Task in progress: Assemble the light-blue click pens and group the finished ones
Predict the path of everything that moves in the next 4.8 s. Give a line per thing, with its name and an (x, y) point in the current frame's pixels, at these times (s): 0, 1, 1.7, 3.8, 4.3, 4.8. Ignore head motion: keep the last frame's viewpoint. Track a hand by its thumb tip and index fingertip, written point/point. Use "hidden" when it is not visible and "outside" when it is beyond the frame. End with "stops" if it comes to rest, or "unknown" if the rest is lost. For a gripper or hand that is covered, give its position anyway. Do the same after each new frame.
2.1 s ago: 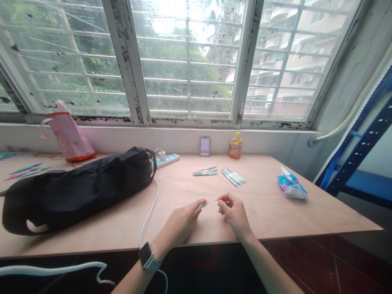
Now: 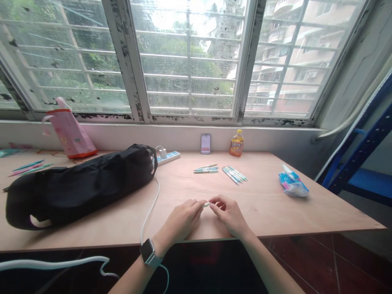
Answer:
light-blue click pen: (207, 204) (207, 208) (208, 207) (226, 175) (228, 176) (229, 177)
light-blue click pen: (206, 171) (206, 171) (206, 171) (206, 171) (203, 171) (202, 180)
right hand: (210, 203)/(208, 204) (210, 201)/(211, 210) (211, 201)/(214, 211) (234, 179)/(234, 178) (210, 173)/(208, 170) (210, 181)/(206, 182)

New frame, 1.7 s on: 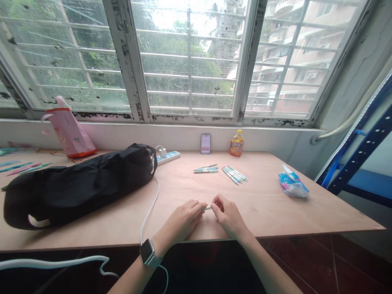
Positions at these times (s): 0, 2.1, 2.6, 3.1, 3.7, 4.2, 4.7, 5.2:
light-blue click pen: (208, 207) (227, 175) (228, 176) stops
light-blue click pen: (206, 171) (206, 171) (203, 171) (202, 180) (199, 199) (200, 210) stops
right hand: (211, 201)/(214, 211) (234, 179)/(234, 178) (211, 173)/(208, 170) (210, 181)/(206, 182) (212, 198)/(209, 197) (207, 200)/(216, 215) (208, 202)/(213, 216) (210, 210)/(205, 211)

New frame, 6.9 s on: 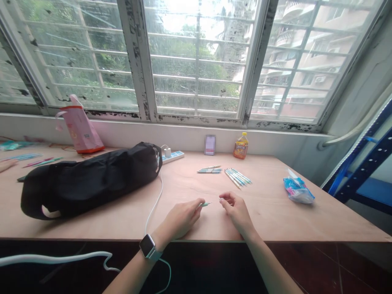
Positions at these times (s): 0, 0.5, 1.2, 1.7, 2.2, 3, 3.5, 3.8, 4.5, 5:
light-blue click pen: (205, 205) (205, 206) (206, 207) (207, 209) (207, 209) (208, 209) (207, 199) (205, 205) (229, 178) (230, 179)
left hand: (199, 209)/(205, 203) (199, 209)/(204, 205) (199, 210)/(206, 207) (200, 213)/(207, 210) (198, 213)/(206, 211) (201, 211)/(206, 212) (205, 203)/(209, 198) (206, 196)/(203, 195) (205, 208)/(206, 208) (204, 208)/(206, 208)
right hand: (221, 199)/(218, 198) (216, 202)/(213, 202) (212, 207)/(210, 207) (210, 205)/(211, 215) (210, 205)/(212, 213) (210, 207)/(215, 217) (210, 208)/(213, 215) (208, 210)/(209, 217) (231, 182)/(231, 182) (207, 175)/(208, 172)

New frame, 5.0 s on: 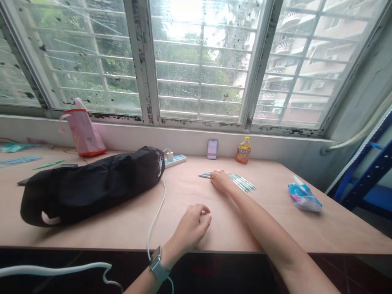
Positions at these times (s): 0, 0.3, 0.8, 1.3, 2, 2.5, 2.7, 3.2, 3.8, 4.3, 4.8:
light-blue click pen: (208, 176) (207, 182) (217, 210) (218, 218) (219, 212) stops
right hand: (209, 180)/(211, 177) (212, 182)/(212, 183) (211, 211)/(211, 219) (219, 208)/(222, 224) (221, 209)/(220, 217) (222, 205)/(223, 219) (219, 213)/(218, 210) (221, 209)/(220, 211) (220, 208)/(220, 217) (227, 206)/(225, 204) (225, 208)/(223, 207)

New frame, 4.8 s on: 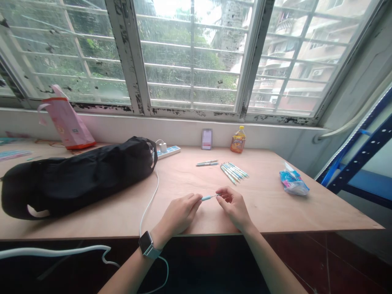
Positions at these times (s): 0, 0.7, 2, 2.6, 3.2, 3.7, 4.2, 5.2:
light-blue click pen: (206, 198) (207, 200) (207, 201) (208, 201) (205, 193) (223, 171) hidden hidden
light-blue click pen: (207, 164) (207, 164) (207, 164) (207, 164) (207, 164) (207, 164) (202, 164) (188, 171)
left hand: (199, 201)/(203, 201) (201, 203)/(202, 205) (201, 203)/(204, 204) (203, 203)/(206, 203) (202, 195)/(199, 195) (201, 201)/(202, 203) (198, 198)/(200, 199) (196, 196)/(198, 194)
right hand: (217, 195)/(215, 194) (212, 195)/(213, 203) (213, 198)/(215, 206) (213, 195)/(218, 207) (210, 200)/(214, 210) (226, 173)/(227, 174) (204, 168)/(205, 165) (190, 175)/(187, 176)

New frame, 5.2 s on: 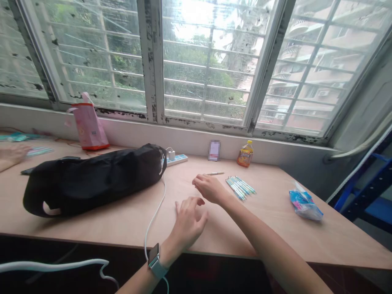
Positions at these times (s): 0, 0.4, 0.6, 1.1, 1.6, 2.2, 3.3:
light-blue click pen: (197, 182) (210, 208) (213, 209) (216, 219) (216, 219) (216, 218) (215, 216)
left hand: (204, 210)/(205, 207) (205, 209)/(203, 203) (206, 212)/(209, 212) (208, 221)/(213, 218) (209, 221)/(213, 222) (208, 219)/(212, 219) (204, 219)/(210, 218)
right hand: (197, 186)/(194, 187) (211, 204)/(209, 203) (216, 208)/(213, 208) (218, 209)/(224, 226) (217, 213)/(222, 224) (218, 211)/(219, 224) (225, 214)/(222, 214)

